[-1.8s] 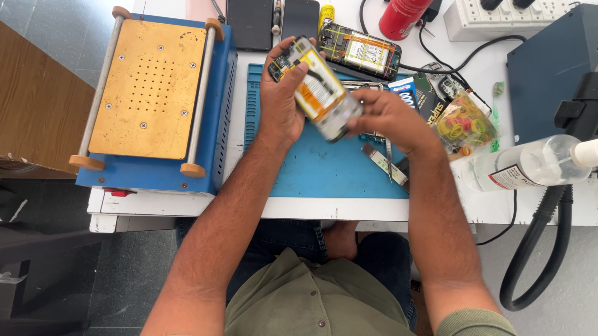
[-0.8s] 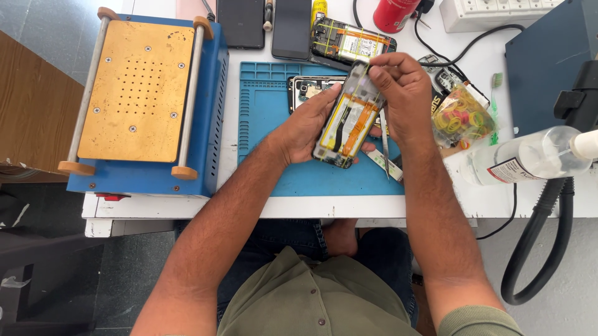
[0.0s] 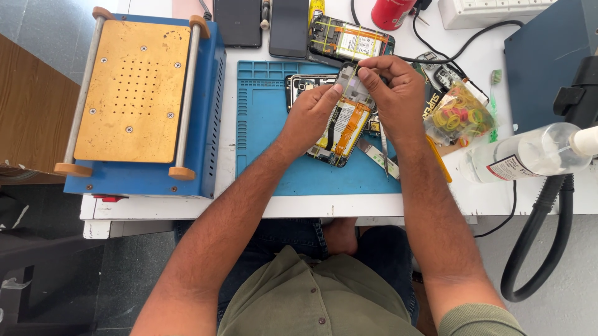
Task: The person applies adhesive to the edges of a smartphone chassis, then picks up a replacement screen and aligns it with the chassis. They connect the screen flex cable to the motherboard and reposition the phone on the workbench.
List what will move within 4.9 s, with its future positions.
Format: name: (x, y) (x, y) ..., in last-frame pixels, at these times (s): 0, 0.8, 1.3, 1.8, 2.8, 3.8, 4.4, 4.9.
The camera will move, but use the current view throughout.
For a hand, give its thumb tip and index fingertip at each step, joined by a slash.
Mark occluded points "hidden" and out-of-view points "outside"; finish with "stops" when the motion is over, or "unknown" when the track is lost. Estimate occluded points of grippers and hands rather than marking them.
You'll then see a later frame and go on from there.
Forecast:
phone chassis with battery and orange flex cable: (344, 116) (346, 115) (352, 108) (352, 98) (338, 87) (334, 82) stops
left hand: (337, 87)/(349, 96) (333, 80)/(355, 95) (338, 83)/(368, 101) (347, 127)/(360, 88) (336, 91)/(351, 77) (337, 86)/(346, 71) stops
right hand: (361, 72)/(362, 65) (370, 68)/(369, 61) (380, 61)/(378, 53) (377, 65)/(376, 41) (378, 71)/(377, 41) (449, 167)/(456, 153) (449, 179)/(459, 162) (452, 158)/(457, 140)

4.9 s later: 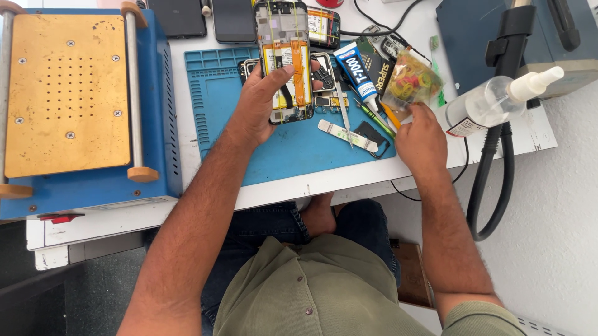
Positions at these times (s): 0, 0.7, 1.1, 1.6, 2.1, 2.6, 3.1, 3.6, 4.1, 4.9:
phone chassis with battery and orange flex cable: (285, 63) (291, 66) (302, 71) (307, 76) (320, 96) (326, 101) (329, 112) (334, 116) (331, 149) (344, 123)
yellow rubber band: hidden (386, 120) (355, 111) (365, 108) (350, 101) (360, 97) (393, 103) (432, 109) (384, 116) (412, 170)
left hand: (291, 68)/(296, 52) (298, 71)/(308, 58) (306, 76)/(317, 66) (308, 80)/(320, 72) (318, 99)/(326, 100) (323, 106)/(328, 104) (323, 118)/(335, 110) (327, 122)/(353, 108) (339, 148)/(352, 160) (346, 116)/(367, 125)
right hand: (409, 125)/(411, 108) (387, 126)/(387, 117) (358, 114)/(362, 108) (374, 106)/(375, 100) (357, 99)/(361, 92) (363, 101)/(369, 86) (358, 121)/(348, 113) (425, 128)/(421, 98) (398, 149)/(361, 100) (447, 222)/(427, 207)

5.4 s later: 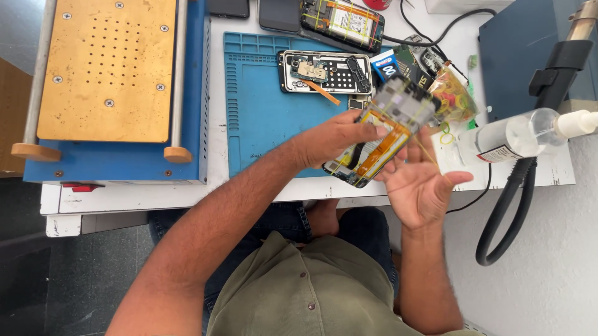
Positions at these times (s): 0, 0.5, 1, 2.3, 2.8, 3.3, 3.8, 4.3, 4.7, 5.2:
phone chassis with battery and orange flex cable: (381, 132) (357, 171) (360, 154) (332, 62) (336, 65) (336, 64) (334, 64) (349, 77) (346, 82) (343, 95)
yellow rubber band: (422, 149) (400, 144) hidden hidden hidden hidden hidden hidden hidden hidden
yellow rubber band: (348, 121) (348, 121) (348, 121) hidden hidden hidden (348, 126) (387, 98) (392, 91) (395, 119)
left hand: (384, 128)/(399, 135) (370, 172)/(371, 181) (376, 121)/(383, 162) (326, 49)/(359, 53) (334, 57)/(362, 64) (335, 58)/(363, 61) (336, 59)/(362, 59) (348, 77)/(370, 87) (343, 87)/(360, 89) (338, 99)/(367, 106)
right hand: (466, 179)/(421, 133) (394, 159)/(387, 139) (409, 139)/(407, 120) (343, 128)/(350, 122) (341, 129)/(344, 125) (356, 121)/(354, 114) (350, 117)/(347, 107) (390, 89)/(393, 88) (385, 94)/(391, 91) (388, 121)/(376, 117)

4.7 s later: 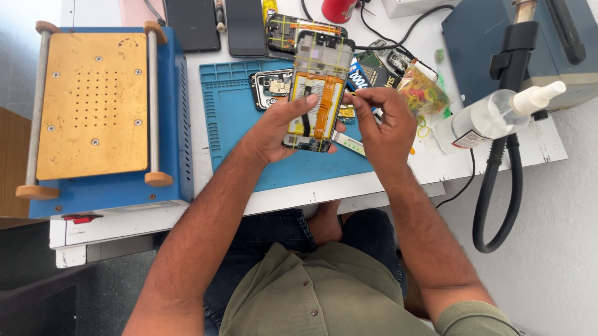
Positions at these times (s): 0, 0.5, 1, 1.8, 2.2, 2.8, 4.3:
phone chassis with battery and orange flex cable: (318, 91) (315, 104) (334, 105) (344, 157) (346, 99) (365, 117) (331, 76)
yellow rubber band: (353, 94) (358, 119) (414, 127) (339, 115) (431, 154) (399, 135) hidden
left hand: (314, 96)/(335, 96) (309, 109)/(340, 111) (340, 126)/(353, 110) (343, 166)/(351, 172) (341, 113)/(364, 107) (355, 140)/(371, 142) (308, 73)/(347, 71)
right hand: (355, 97)/(361, 93) (362, 122)/(350, 119) (415, 131)/(415, 107) (349, 165)/(334, 97) (457, 178)/(442, 162) (434, 124)/(391, 83) (399, 139)/(422, 103)

